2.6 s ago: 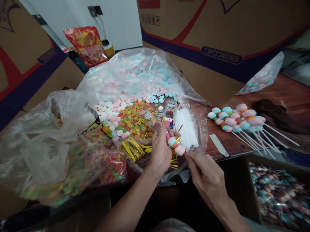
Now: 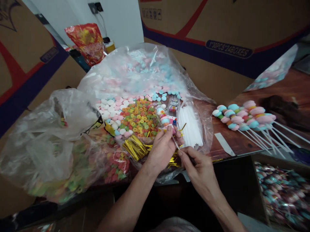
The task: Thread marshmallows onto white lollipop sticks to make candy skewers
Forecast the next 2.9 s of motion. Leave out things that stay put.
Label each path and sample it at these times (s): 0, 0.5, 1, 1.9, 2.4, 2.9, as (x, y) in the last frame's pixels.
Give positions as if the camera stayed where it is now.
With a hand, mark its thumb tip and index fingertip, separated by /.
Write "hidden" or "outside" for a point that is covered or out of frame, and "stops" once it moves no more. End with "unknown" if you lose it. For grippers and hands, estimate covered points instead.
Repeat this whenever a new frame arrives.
marshmallow skewer: (166, 121) (161, 120) (155, 121) (157, 123) (164, 118) (176, 123)
clear printed candy wrapper: (164, 118) (159, 118) (153, 118) (157, 119) (164, 115) (178, 119)
gold twist tie: hidden hidden hidden hidden (173, 127) (168, 133)
left hand: (176, 124)/(176, 129) (177, 134)/(185, 137) (169, 128)/(172, 131) (160, 133)/(159, 135) (164, 129)/(163, 131) (172, 135)/(171, 137)
right hand: (181, 152)/(181, 161) (178, 144)/(174, 149) (172, 145)/(169, 152) (188, 125)/(181, 127) (179, 132)/(177, 135) (171, 135)/(173, 140)

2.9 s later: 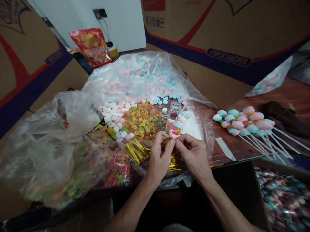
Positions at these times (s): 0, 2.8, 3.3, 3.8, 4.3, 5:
clear printed candy wrapper: hidden hidden (166, 115) (174, 130) (176, 133) (175, 136)
left hand: (174, 139)/(173, 141) (174, 115)/(168, 110) (165, 107)/(166, 109) (178, 128)/(177, 125) (179, 130)/(177, 134) (163, 127)/(162, 135)
right hand: (173, 139)/(175, 144) (289, 175)/(270, 170) (189, 145)/(184, 146) (180, 136)/(180, 139) (191, 132)/(191, 144) (195, 133)/(203, 151)

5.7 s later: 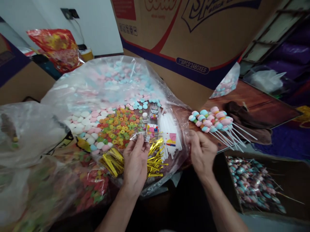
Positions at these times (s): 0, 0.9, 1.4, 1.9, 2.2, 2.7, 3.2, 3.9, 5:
clear printed candy wrapper: (156, 139) (146, 132) (147, 135) (151, 141) (149, 140) (145, 141) (147, 138) (152, 132) (143, 135)
marshmallow skewer: hidden (183, 141) (177, 147) (171, 149) (168, 148) (164, 150) (156, 151) (157, 140) (147, 142)
left hand: (143, 135)/(141, 137) (134, 130)/(137, 132) (134, 130)/(135, 135) (136, 133)/(139, 137) (134, 131)/(136, 134) (133, 130)/(142, 133) (143, 129)/(154, 136) (161, 136)/(165, 145) (146, 130)/(151, 136)
right hand: (193, 131)/(194, 146) (207, 158)/(204, 156) (205, 161)/(199, 159) (192, 160)/(189, 160) (189, 162)/(185, 160) (184, 163)/(181, 161) (169, 171)/(166, 175) (165, 157)/(159, 154) (159, 163)/(164, 178)

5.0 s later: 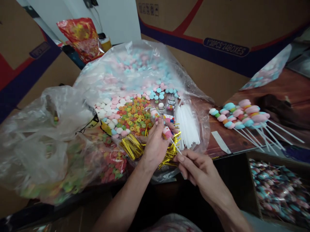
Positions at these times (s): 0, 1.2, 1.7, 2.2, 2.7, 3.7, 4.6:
clear printed candy wrapper: (160, 123) (135, 115) (155, 115) (175, 119) (179, 120) (178, 119) (193, 121)
marshmallow skewer: (164, 130) (137, 119) (155, 118) (173, 123) (178, 123) (177, 123) (195, 126)
gold twist tie: hidden (162, 132) (173, 119) (163, 131) (170, 135) (175, 134) (204, 143)
left hand: (164, 118)/(169, 125) (147, 131)/(150, 129) (156, 127)/(154, 131) (169, 134)/(165, 136) (172, 133)/(168, 138) (177, 134)/(174, 135) (212, 140)/(212, 149)
right hand: (176, 152)/(180, 166) (166, 132)/(163, 139) (178, 121)/(175, 124) (168, 136)/(173, 139) (174, 136)/(175, 138) (180, 140)/(173, 136) (216, 153)/(209, 148)

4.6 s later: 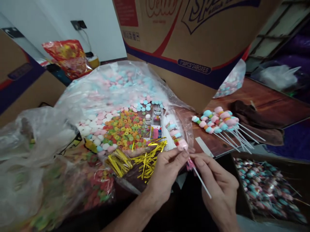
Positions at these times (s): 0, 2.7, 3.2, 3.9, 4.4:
clear printed candy wrapper: hidden (157, 120) (153, 132) (159, 137) (156, 139)
left hand: (191, 149)/(194, 158) (158, 122)/(155, 119) (152, 122)/(151, 121) (158, 134)/(158, 134) (157, 136)/(155, 139)
right hand: (197, 162)/(190, 157) (222, 143)/(225, 144) (161, 137)/(162, 133) (171, 137)/(170, 141) (169, 138)/(170, 145)

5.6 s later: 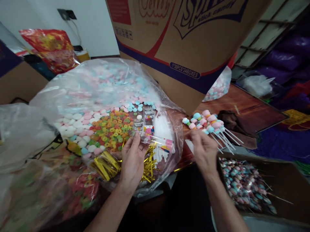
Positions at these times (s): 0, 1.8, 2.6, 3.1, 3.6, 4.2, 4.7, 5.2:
clear printed candy wrapper: (154, 140) (144, 139) (138, 135) (139, 136) (133, 135) (97, 139) (121, 130) (146, 132)
marshmallow skewer: hidden (162, 146) (150, 150) (142, 139) (136, 138) (98, 143) (121, 134) (145, 136)
gold twist tie: hidden hidden hidden hidden hidden (142, 145) (136, 143) (135, 149)
left hand: (141, 132)/(140, 133) (129, 133)/(132, 138) (139, 132)/(146, 138) (148, 136)/(151, 139) (144, 144)/(152, 144) (106, 156)/(105, 158) (122, 146)/(125, 149) unknown
right hand: (194, 131)/(187, 137) (180, 159)/(176, 158) (162, 162)/(158, 163) (160, 166)/(158, 170) (145, 159)/(146, 165) (148, 143)/(146, 147) (144, 142)/(140, 142) (138, 153)/(144, 154)

